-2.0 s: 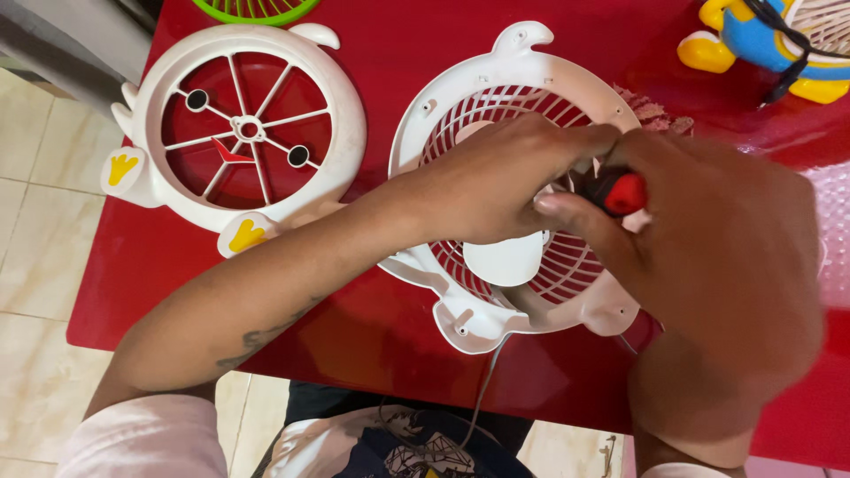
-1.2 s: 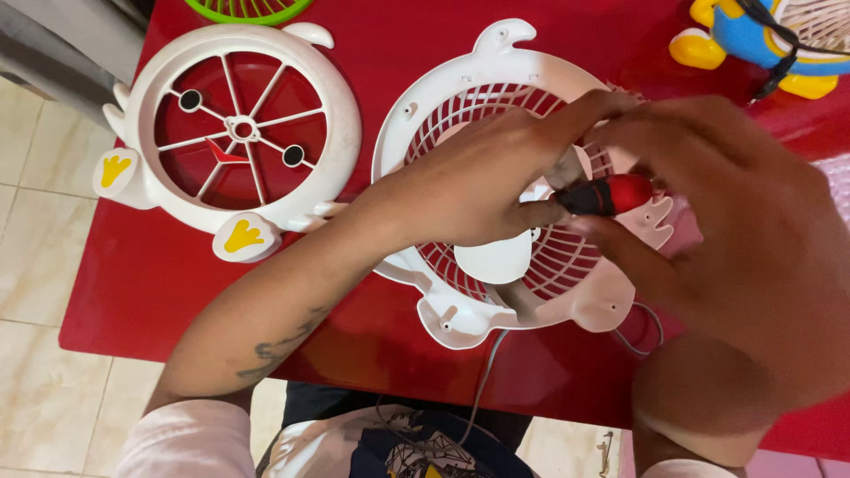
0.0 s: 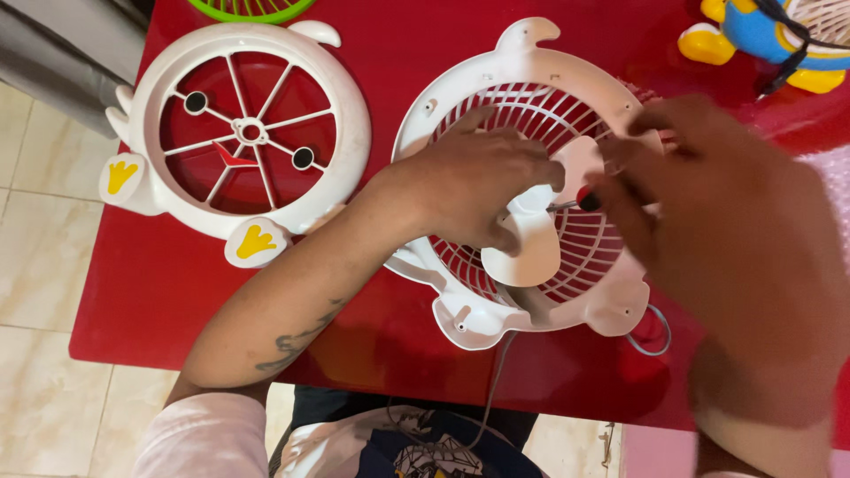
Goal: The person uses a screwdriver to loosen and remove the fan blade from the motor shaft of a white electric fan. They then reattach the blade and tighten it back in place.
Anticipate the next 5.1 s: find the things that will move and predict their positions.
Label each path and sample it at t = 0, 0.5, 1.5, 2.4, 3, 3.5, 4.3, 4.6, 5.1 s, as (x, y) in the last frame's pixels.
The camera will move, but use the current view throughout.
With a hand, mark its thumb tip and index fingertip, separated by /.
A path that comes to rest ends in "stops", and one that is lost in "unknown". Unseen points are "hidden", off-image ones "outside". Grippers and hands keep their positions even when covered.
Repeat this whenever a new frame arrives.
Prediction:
left hand: (501, 248)/(556, 184) (477, 218)/(559, 186) (484, 208)/(558, 186) stops
right hand: (595, 181)/(624, 164) (605, 219)/(632, 191) (610, 236)/(604, 174) (613, 225)/(630, 180) (591, 223)/(631, 197) (610, 220)/(622, 175) (594, 215)/(646, 189) (606, 231)/(595, 171) (597, 211)/(631, 171)

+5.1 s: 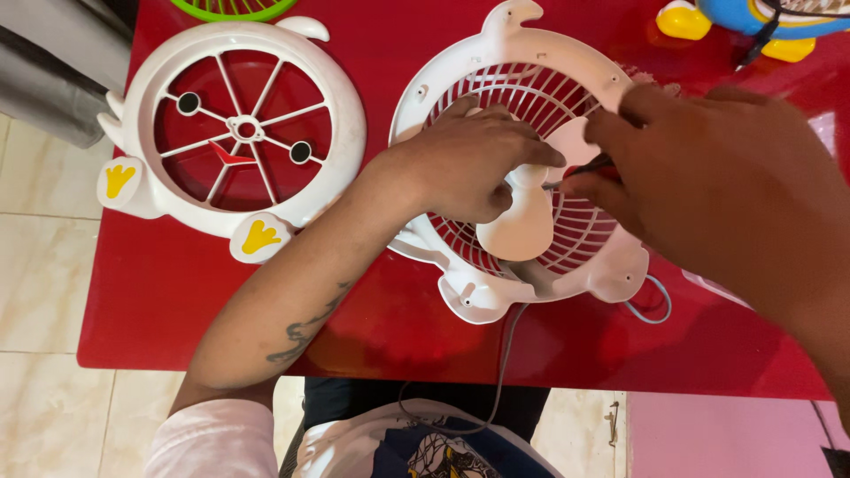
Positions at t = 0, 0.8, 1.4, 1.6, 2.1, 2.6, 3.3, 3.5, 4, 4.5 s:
red and black screwdriver: (592, 167) (596, 168) (594, 186) (605, 181) (597, 188) (609, 176) (604, 152) (619, 132) (605, 175) (607, 140)
left hand: (485, 195)/(555, 162) (487, 198)/(556, 168) (486, 202)/(558, 170) (489, 203)/(557, 171) (489, 202)/(557, 173) (502, 206)/(561, 168) (507, 207)/(556, 163) stops
right hand: (595, 188)/(627, 148) (625, 192)/(617, 139) (609, 219)/(602, 159) (613, 205)/(620, 163) (623, 211)/(607, 168) (613, 205)/(612, 155) (585, 193)/(579, 152) (573, 164)/(607, 132) (593, 209)/(573, 173) (560, 181)/(587, 119)

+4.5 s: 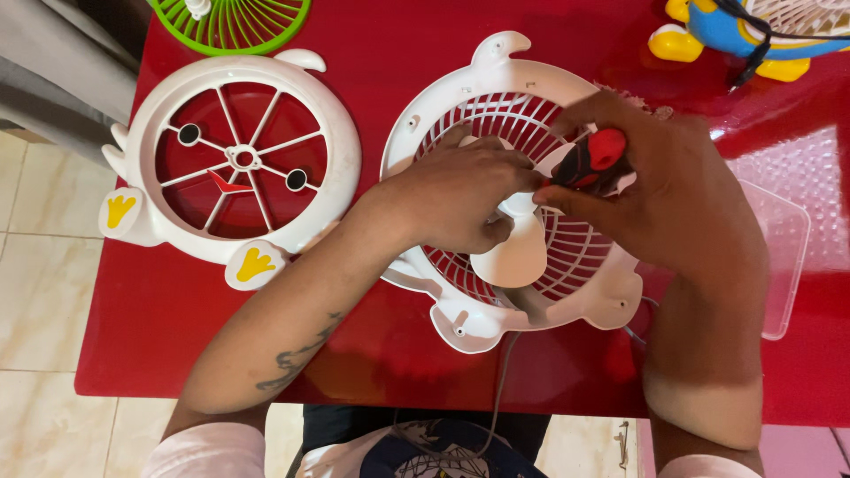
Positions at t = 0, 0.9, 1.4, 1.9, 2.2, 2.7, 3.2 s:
red and black screwdriver: (586, 162) (589, 163) (582, 204) (599, 169) (591, 185) (611, 173) (595, 207)
left hand: (499, 228)/(541, 184) (496, 230)/(538, 192) (497, 231)/(552, 188) (498, 227)/(552, 189) (490, 227)/(555, 194) (499, 224)/(557, 188) (500, 223)/(559, 185)
right hand: (542, 203)/(565, 142) (548, 212)/(557, 146) (567, 242)/(549, 186) (565, 198)/(593, 132) (601, 211)/(591, 160) (585, 183)/(615, 155) (606, 231)/(589, 193)

